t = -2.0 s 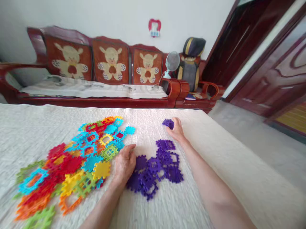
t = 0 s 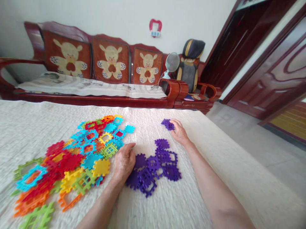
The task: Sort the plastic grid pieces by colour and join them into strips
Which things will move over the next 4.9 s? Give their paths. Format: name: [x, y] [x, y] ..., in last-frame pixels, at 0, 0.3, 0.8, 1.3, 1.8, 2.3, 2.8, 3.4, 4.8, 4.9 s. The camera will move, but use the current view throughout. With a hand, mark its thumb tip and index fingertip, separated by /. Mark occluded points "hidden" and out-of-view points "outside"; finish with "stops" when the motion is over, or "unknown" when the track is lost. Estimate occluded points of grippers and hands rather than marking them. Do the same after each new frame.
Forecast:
purple grid piece: [162, 153] [163, 145] [169, 135] [172, 140] [172, 126] [171, 126] [171, 126] [171, 126] hidden hidden
solid purple grid piece: [161, 144] [161, 144] [161, 144] [161, 144] [161, 144] [159, 145] [162, 136] [172, 144] [173, 129] [173, 129]
bunch of purple grid pieces: [145, 174] [145, 174] [145, 174] [145, 174] [145, 174] [145, 174] [145, 174] [145, 174] [152, 173] [155, 171]
left hand: [131, 151]/[134, 145] [131, 151]/[134, 145] [130, 151]/[135, 145] [131, 151]/[135, 145] [131, 150]/[135, 145] [130, 151]/[135, 144] [130, 151]/[135, 144] [131, 150]/[135, 145] [142, 153]/[146, 147] [146, 149]/[149, 145]
right hand: [173, 131]/[169, 122] [166, 148]/[159, 138] [168, 139]/[166, 131] [171, 145]/[168, 136] [169, 128]/[173, 121] [160, 141]/[162, 135] [159, 140]/[159, 134] [170, 147]/[170, 138] [165, 180]/[165, 155] [164, 174]/[165, 153]

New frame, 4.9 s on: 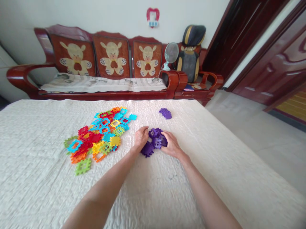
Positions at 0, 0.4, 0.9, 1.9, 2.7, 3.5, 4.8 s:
purple open frame piece: hidden [163, 134] [167, 132] [178, 132] [171, 118] [166, 113] [167, 115]
purple cutout grid piece: hidden hidden hidden hidden hidden [158, 127] [164, 122]
solid purple grid piece: [163, 142] hidden hidden [165, 130] stops
left hand: [146, 130]/[148, 127] [148, 133]/[149, 128] [151, 135]/[151, 131] stops
right hand: [160, 145]/[160, 132] [159, 138]/[164, 126] [165, 135]/[167, 125] [183, 132]/[186, 131] [170, 122]/[173, 116] [166, 117]/[166, 115] [166, 124]/[164, 122]

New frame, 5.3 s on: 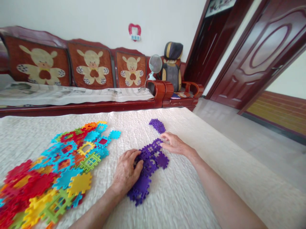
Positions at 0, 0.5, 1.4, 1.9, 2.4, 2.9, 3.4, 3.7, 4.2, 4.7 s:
purple cutout grid piece: [158, 142] [158, 143] [158, 132] [159, 129] [159, 129] [159, 129] hidden hidden hidden hidden
purple cutout grid piece: hidden hidden [149, 151] [152, 148] [151, 149] [153, 140] [155, 143] [162, 130] stops
right hand: [162, 145]/[160, 138] [156, 147]/[157, 140] [156, 137]/[154, 131] [152, 147]/[152, 149] [152, 146]/[151, 148] [161, 139]/[157, 140] [153, 147]/[154, 140] [160, 133]/[162, 125] [158, 135]/[165, 122] [160, 133]/[164, 122]

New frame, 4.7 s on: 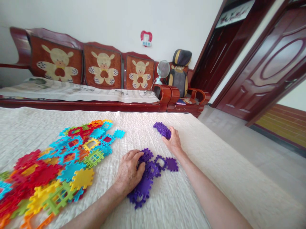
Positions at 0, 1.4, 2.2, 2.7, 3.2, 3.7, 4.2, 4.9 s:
purple window grid piece: [148, 154] [154, 149] [166, 134] [168, 136] [166, 136] [166, 136] [166, 136] hidden
solid purple grid piece: hidden [146, 155] [146, 155] [146, 155] [147, 153] [151, 146] [149, 148] [168, 136]
left hand: [142, 161]/[144, 154] [140, 163]/[144, 155] [140, 162]/[144, 154] [140, 162]/[144, 154] [138, 163]/[139, 146] [138, 164]/[143, 151] [139, 164]/[145, 155] [139, 163]/[145, 156]
right hand: [164, 137]/[169, 126] [163, 150]/[153, 140] [164, 139]/[165, 128] [165, 137]/[171, 129] [146, 160]/[142, 149] [153, 147]/[148, 140] [153, 153]/[147, 143] [170, 142]/[167, 130]

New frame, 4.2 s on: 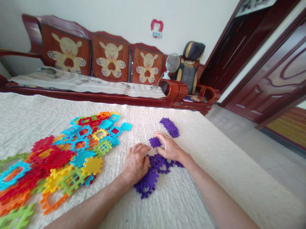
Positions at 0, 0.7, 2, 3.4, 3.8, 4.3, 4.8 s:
solid purple grid piece: [155, 142] [175, 132] [175, 133] [175, 133] [175, 133] [175, 133] hidden
solid purple grid piece: [179, 163] [179, 163] [179, 163] [181, 162] [184, 159] [182, 144] [181, 140]
purple open frame piece: hidden [168, 159] [168, 159] [168, 154] [166, 151] stops
bunch of purple grid pieces: [149, 176] [149, 176] [149, 174] [164, 157] [161, 152] stops
left hand: [145, 157]/[151, 149] [146, 156]/[151, 150] [146, 150]/[147, 145] [166, 170]/[165, 147] [161, 160]/[159, 142] [162, 160]/[160, 142] [156, 145]/[151, 139]
right hand: [159, 147]/[154, 137] [177, 138]/[175, 126] [177, 167]/[174, 154] [181, 167]/[175, 156] [184, 164]/[179, 153] [179, 148]/[186, 136] [179, 144]/[181, 133]

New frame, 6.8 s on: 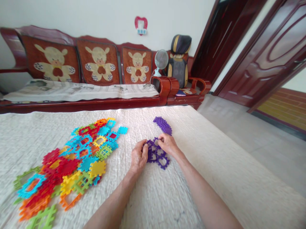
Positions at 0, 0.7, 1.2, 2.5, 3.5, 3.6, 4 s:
purple open frame piece: [157, 142] [159, 140] [158, 140] [160, 139] [168, 132] stops
purple open frame piece: [160, 152] [160, 152] [160, 152] [160, 152] [160, 150] [160, 150] [165, 143]
right hand: [160, 141]/[158, 141] [165, 142]/[160, 138] [157, 141]/[157, 138] [158, 140]/[159, 133] [163, 148]/[160, 145] [163, 148]/[161, 147] [167, 140]/[164, 139]

